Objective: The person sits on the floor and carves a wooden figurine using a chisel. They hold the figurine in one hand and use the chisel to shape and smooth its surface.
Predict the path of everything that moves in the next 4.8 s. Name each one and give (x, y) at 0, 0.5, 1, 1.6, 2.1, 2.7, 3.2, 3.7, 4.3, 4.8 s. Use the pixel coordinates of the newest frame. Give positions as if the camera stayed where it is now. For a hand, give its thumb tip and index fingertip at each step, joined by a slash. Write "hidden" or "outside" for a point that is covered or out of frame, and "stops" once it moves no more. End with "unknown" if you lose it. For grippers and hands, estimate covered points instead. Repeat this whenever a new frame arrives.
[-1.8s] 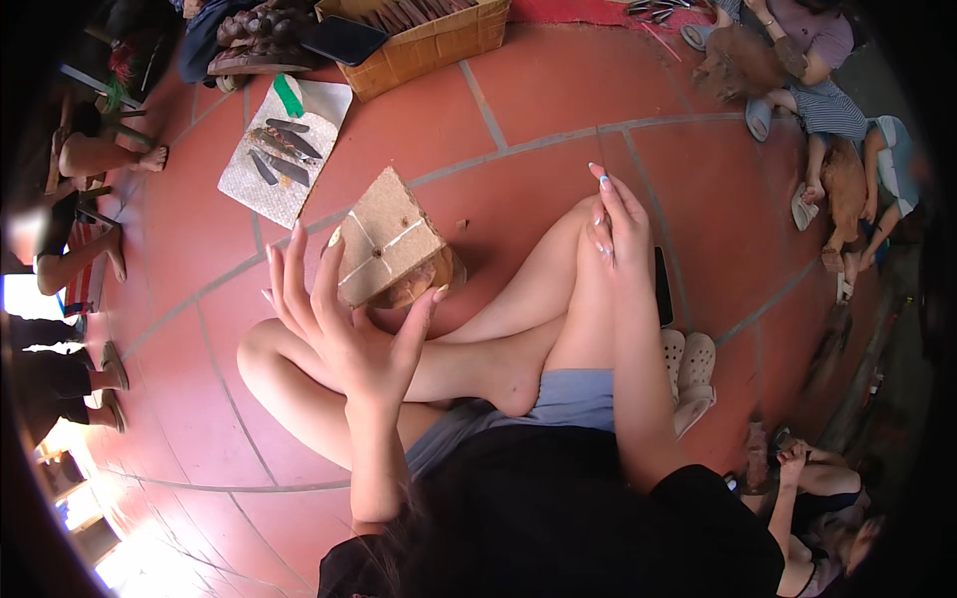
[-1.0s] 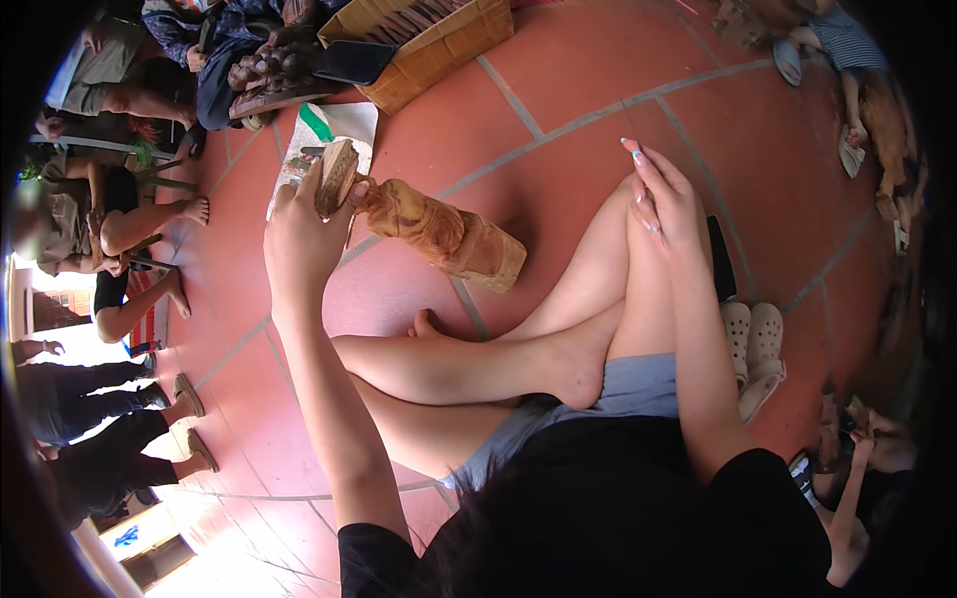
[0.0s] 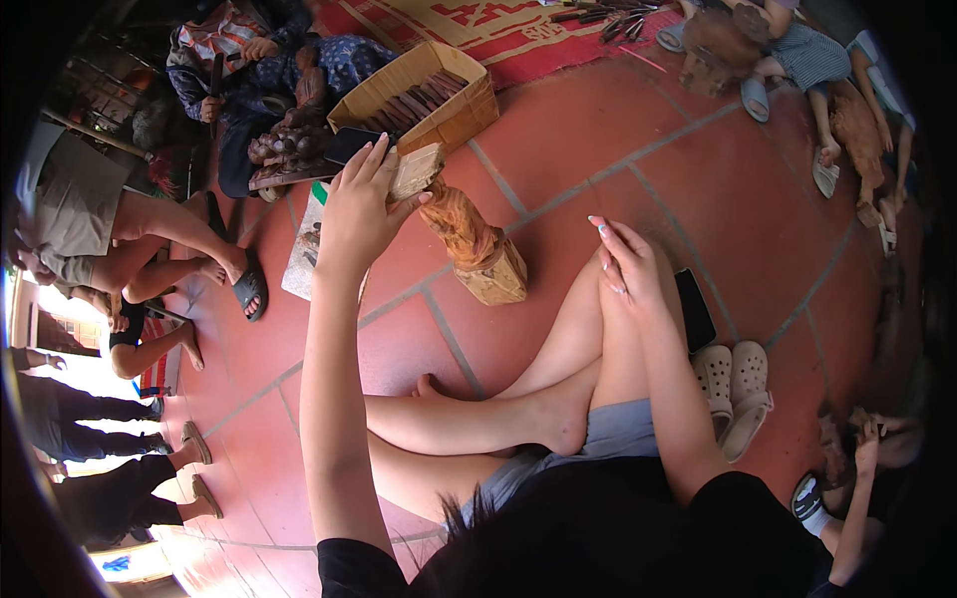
carved wooden figurine with board cap: (458, 224) (494, 242) (452, 280) (466, 366) (493, 368) (493, 375) (488, 382) (478, 386) (453, 391) (445, 386)
flat metal chisel: (603, 227) (604, 229) (604, 223) (614, 232) (617, 235) (634, 238) (634, 305) (578, 362) (547, 370) (521, 407)
left hand: (425, 195)/(392, 151) (486, 221)/(468, 196) (391, 267)/(393, 255) (362, 382)/(376, 357) (442, 368)/(440, 348) (492, 396)/(450, 355) (474, 377)/(449, 351) (422, 391)/(434, 365) (387, 417)/(420, 365) (386, 404)/(427, 358)
right hand: (607, 229)/(593, 223) (607, 229)/(592, 223) (609, 228)/(594, 221) (617, 221)/(596, 217) (620, 223)/(600, 220) (636, 218)/(627, 232) (631, 278)/(637, 287) (541, 341)/(524, 336) (514, 377)/(502, 366) (492, 418)/(463, 385)

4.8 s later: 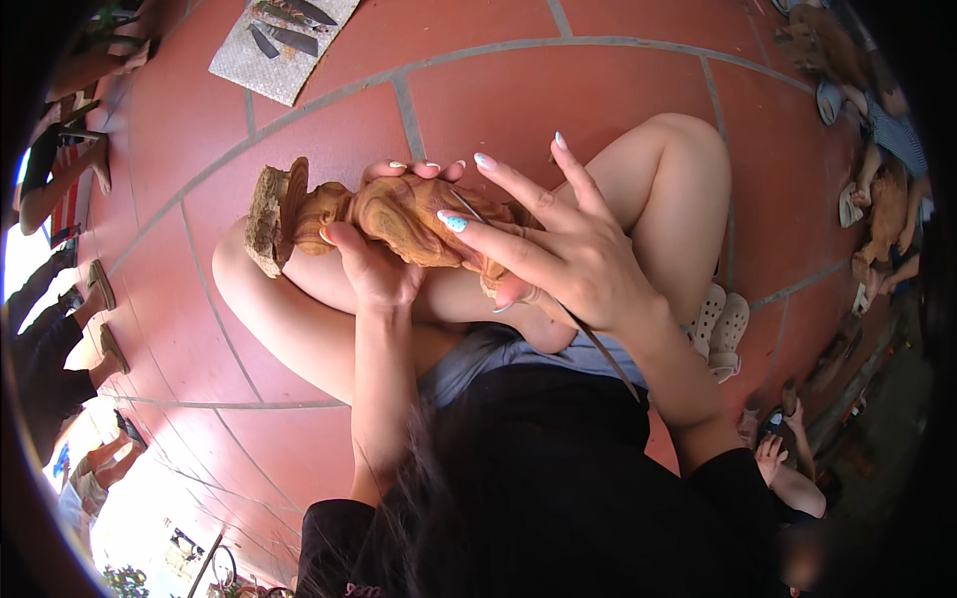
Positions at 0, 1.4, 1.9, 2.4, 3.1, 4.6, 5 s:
carved wooden figurine with board cap: (417, 221) (459, 190) (486, 201) (541, 173) (536, 166) (485, 175) (496, 178)
flat metal chisel: (550, 293) (619, 275) (659, 211) (662, 224) (660, 216) (664, 261) (664, 277)
left hand: (311, 238)/(396, 168) (478, 258)/(438, 157) (498, 266)/(451, 176) (556, 218)/(495, 121) (559, 234)/(523, 125) (389, 178)/(462, 142) (413, 181)/(473, 148)
right hand: (490, 296)/(461, 229) (568, 215)/(558, 162) (598, 144)/(561, 123) (603, 125)/(547, 139) (590, 118)/(537, 126) (623, 246)/(612, 231) (610, 277)/(603, 255)

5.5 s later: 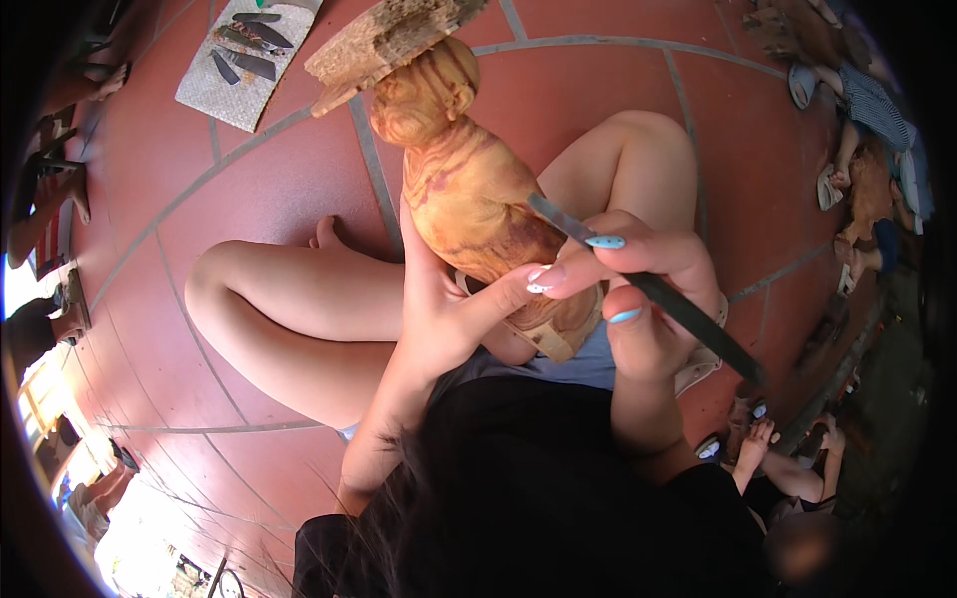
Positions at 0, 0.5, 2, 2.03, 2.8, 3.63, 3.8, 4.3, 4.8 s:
carved wooden figurine with board cap: (468, 194) (461, 234) (442, 244) (442, 245) (430, 247) (426, 248) (424, 242) (433, 240) (435, 242)
flat metal chisel: (643, 281) (653, 311) (613, 325) (611, 326) (627, 316) (632, 312) (612, 320) (618, 315) (623, 314)
left hand: (536, 277)/(458, 175) (565, 310)/(505, 202) (533, 312)/(489, 217) (534, 313)/(490, 217) (519, 308)/(473, 222) (521, 307)/(475, 221) (520, 305)/(471, 219) (526, 302)/(476, 216) (534, 302)/(482, 217)
right hand: (609, 327)/(606, 252) (598, 289)/(619, 265) (527, 311)/(548, 285) (526, 311)/(552, 286) (528, 288)/(563, 257) (506, 286)/(546, 250) (505, 288)/(543, 248) (520, 280)/(557, 244) (526, 281)/(565, 238)

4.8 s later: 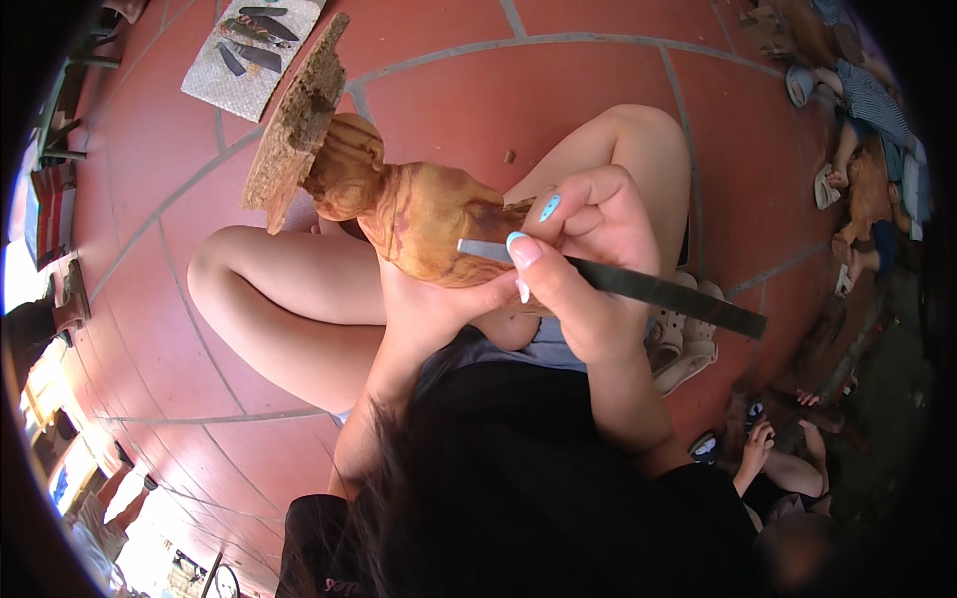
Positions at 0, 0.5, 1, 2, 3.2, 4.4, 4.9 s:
carved wooden figurine with board cap: (434, 220) (437, 214) (479, 189) (524, 197) (528, 188) (487, 192) (497, 187)
flat metal chisel: (613, 281) (646, 270) (723, 244) (760, 264) (771, 266) (777, 270) (784, 263)
left hand: (529, 278)/(479, 197) (535, 267)/(450, 181) (547, 263)/(449, 150) (568, 273)/(497, 174) (559, 274)/(500, 145) (541, 282)/(499, 174) (557, 272)/(485, 142)
right hand: (520, 250)/(556, 209) (561, 234)/(579, 188) (667, 252)/(646, 208) (635, 266)/(630, 252) (659, 247)/(657, 250) (630, 262)/(632, 256) (641, 244)/(642, 239)

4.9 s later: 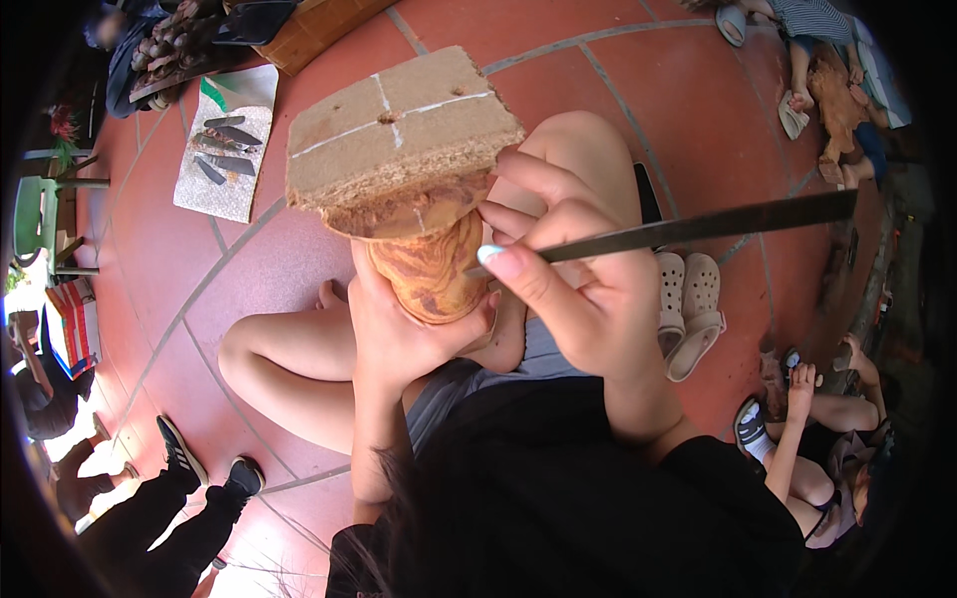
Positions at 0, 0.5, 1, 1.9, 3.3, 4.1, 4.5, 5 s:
carved wooden figurine with board cap: (422, 247) (435, 234) (442, 237) hidden (417, 263) (404, 269) (401, 265) (413, 264)
flat metal chisel: (662, 233) (656, 249) (661, 222) (653, 233) (653, 227) (646, 244) (639, 271) (656, 237)
right hand: (495, 270)/(508, 263) (492, 271)/(510, 271) (506, 255)/(522, 258) (490, 259)/(520, 268) (491, 272)/(502, 263) (480, 280)/(488, 264) (469, 295)/(477, 277) (489, 270)/(497, 265)

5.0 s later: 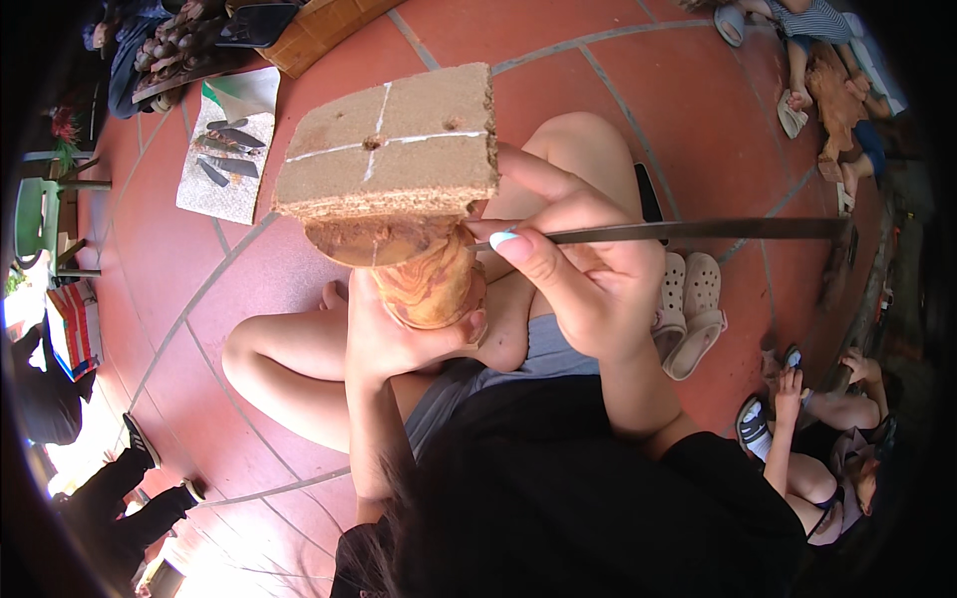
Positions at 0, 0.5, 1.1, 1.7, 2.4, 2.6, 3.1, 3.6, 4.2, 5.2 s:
carved wooden figurine with board cap: (419, 262) (428, 257) (437, 254) (432, 253) (441, 259) (440, 260) (445, 260) (436, 255) (387, 272) (387, 274)
flat metal chisel: (658, 230) (667, 234) (666, 220) (673, 227) (678, 224) (680, 225) (667, 221) (675, 210) (607, 229) (587, 253)
left hand: (482, 319)/(447, 242) (487, 312)/(427, 225) (493, 309)/(431, 219) (493, 311)/(432, 222) (496, 316)/(442, 230) (495, 315)/(436, 228) (497, 316)/(442, 228) (496, 313)/(441, 226) (413, 280)/(394, 224) (416, 294)/(390, 221)
right hand: (496, 264)/(503, 259) (505, 258)/(510, 251) (522, 244)/(540, 262) (508, 260)/(514, 249) (507, 262)/(524, 266) (519, 244)/(543, 256) (519, 248)/(545, 267) (533, 227)/(543, 241) (523, 234)/(506, 243) (488, 272)/(487, 265)

